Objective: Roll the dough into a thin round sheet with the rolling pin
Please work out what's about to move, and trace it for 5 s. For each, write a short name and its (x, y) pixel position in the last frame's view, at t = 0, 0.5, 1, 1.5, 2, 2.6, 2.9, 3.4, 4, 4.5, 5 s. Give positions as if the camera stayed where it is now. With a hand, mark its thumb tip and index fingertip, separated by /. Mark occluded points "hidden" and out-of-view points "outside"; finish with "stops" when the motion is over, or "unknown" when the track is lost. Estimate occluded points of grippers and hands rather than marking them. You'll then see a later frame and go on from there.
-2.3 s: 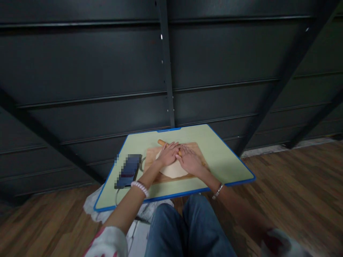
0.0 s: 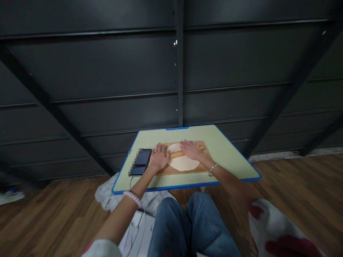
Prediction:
wooden rolling pin: (178, 154) (180, 160) (187, 165) (188, 162) (187, 153) (184, 148) (184, 146) (185, 148) (187, 156) (188, 162) (182, 155)
left hand: (169, 152)/(165, 146) (174, 167)/(167, 157) (176, 179)/(177, 165) (183, 165)/(177, 153) (182, 146)/(177, 143) (181, 144)/(179, 141) (182, 139)/(179, 143) (181, 142)/(178, 141) (185, 160)/(183, 154) (186, 176)/(180, 162) (179, 157)/(172, 150)
right hand: (181, 146)/(180, 144) (186, 153)/(183, 147) (201, 168)/(195, 160) (196, 168)/(197, 156) (194, 145)/(194, 144) (193, 135)/(194, 139) (193, 133)/(194, 136) (192, 139)/(192, 141) (193, 158)/(190, 153) (192, 166)/(185, 159) (181, 151)/(177, 146)

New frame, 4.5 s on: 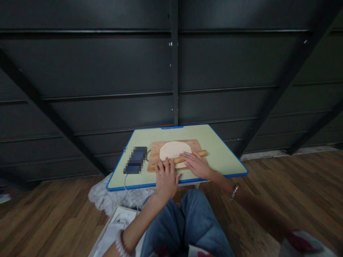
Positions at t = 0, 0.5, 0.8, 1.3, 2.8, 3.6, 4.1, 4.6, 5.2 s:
wooden rolling pin: (181, 159) (176, 153) (174, 150) (174, 147) (175, 154) (178, 159) (177, 150) (176, 144) (175, 143)
left hand: (179, 172)/(173, 159) (172, 155)/(167, 148) (169, 147)/(164, 142) (167, 139)/(164, 141) (169, 156)/(166, 150) (175, 169)/(171, 159) (173, 144)/(170, 143) unknown
right hand: (185, 162)/(179, 156) (174, 149)/(171, 144) (171, 144)/(170, 143) (168, 143)/(168, 138) (170, 154)/(166, 148) (176, 166)/(171, 158) (173, 146)/(171, 144) (173, 137)/(174, 140) (173, 134)/(174, 136)

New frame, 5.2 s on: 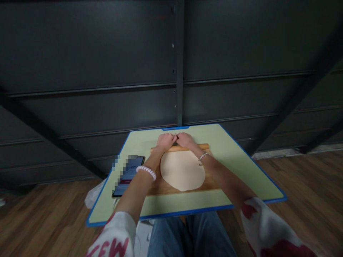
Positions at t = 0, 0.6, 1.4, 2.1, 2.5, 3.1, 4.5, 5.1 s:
wooden rolling pin: (180, 148) (180, 153) (181, 164) (182, 174) (184, 182) (183, 166) (183, 159) (184, 172)
left hand: (176, 135)/(171, 140) (175, 145)/(174, 142) (176, 164)/(175, 158) (173, 186)/(177, 171) (176, 205)/(180, 183) (184, 168)/(181, 156) (181, 151)/(177, 146) (183, 179)/(181, 166)
right hand: (176, 137)/(178, 139) (179, 145)/(179, 146) (177, 163)/(180, 160) (191, 174)/(183, 170) (197, 183)/(189, 178) (191, 159)/(190, 150) (194, 151)/(194, 148) (199, 174)/(192, 167)

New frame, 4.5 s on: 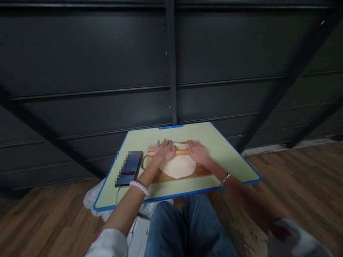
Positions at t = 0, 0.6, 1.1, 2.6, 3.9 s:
wooden rolling pin: (177, 153) (178, 162) (179, 170) (163, 163) (174, 160)
left hand: (176, 146)/(172, 142) (177, 169)/(175, 158) (181, 181)/(179, 165) (160, 173)/(153, 164) (172, 156)/(165, 148)
right hand: (186, 146)/(187, 143) (190, 164)/(185, 159) (188, 157)/(179, 156) (149, 150)/(148, 148) (180, 154)/(177, 146)

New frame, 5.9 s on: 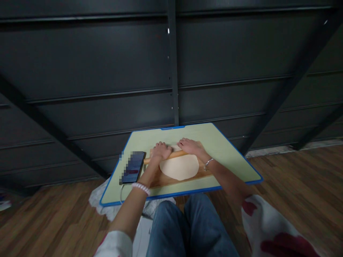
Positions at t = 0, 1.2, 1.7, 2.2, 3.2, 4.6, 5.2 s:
wooden rolling pin: (174, 155) (179, 174) (176, 160) (174, 153) (175, 154) (199, 152) (220, 187)
left hand: (170, 147)/(166, 146) (182, 185)/(176, 168) (175, 155)/(169, 151) (173, 145)/(171, 147) (176, 149)/(173, 147) (192, 183)/(192, 163) (201, 169)/(191, 157)
right hand: (180, 145)/(179, 146) (192, 175)/(187, 165) (183, 150)/(183, 148) unknown

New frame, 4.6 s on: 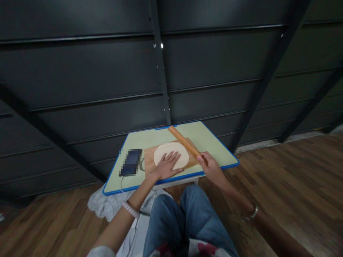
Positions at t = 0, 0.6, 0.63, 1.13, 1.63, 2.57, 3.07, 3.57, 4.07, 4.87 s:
wooden rolling pin: (186, 143) (204, 171) (205, 171) (212, 181) (211, 183) (215, 189) (214, 190) (206, 180) (175, 165) (169, 159)
round dough sheet: (171, 156) (171, 156) (171, 156) (171, 156) (171, 156) (185, 146) (179, 157) (169, 158) stops
left hand: (182, 170)/(181, 155) (190, 159)/(181, 150) (189, 159)/(182, 150) (185, 158)/(185, 155) (184, 161)/(186, 154) (169, 135)/(171, 132) (168, 153)/(168, 151) (156, 157)/(155, 153) (148, 156)/(151, 151) (169, 156)/(162, 149)
right hand: (199, 156)/(196, 157) (211, 184)/(208, 187) (212, 185)/(208, 188) (219, 192)/(214, 196) (217, 196)/(213, 195) (222, 198)/(215, 203) (219, 197)/(215, 205) (214, 194)/(211, 202) (185, 168)/(184, 164) (173, 153)/(169, 148)

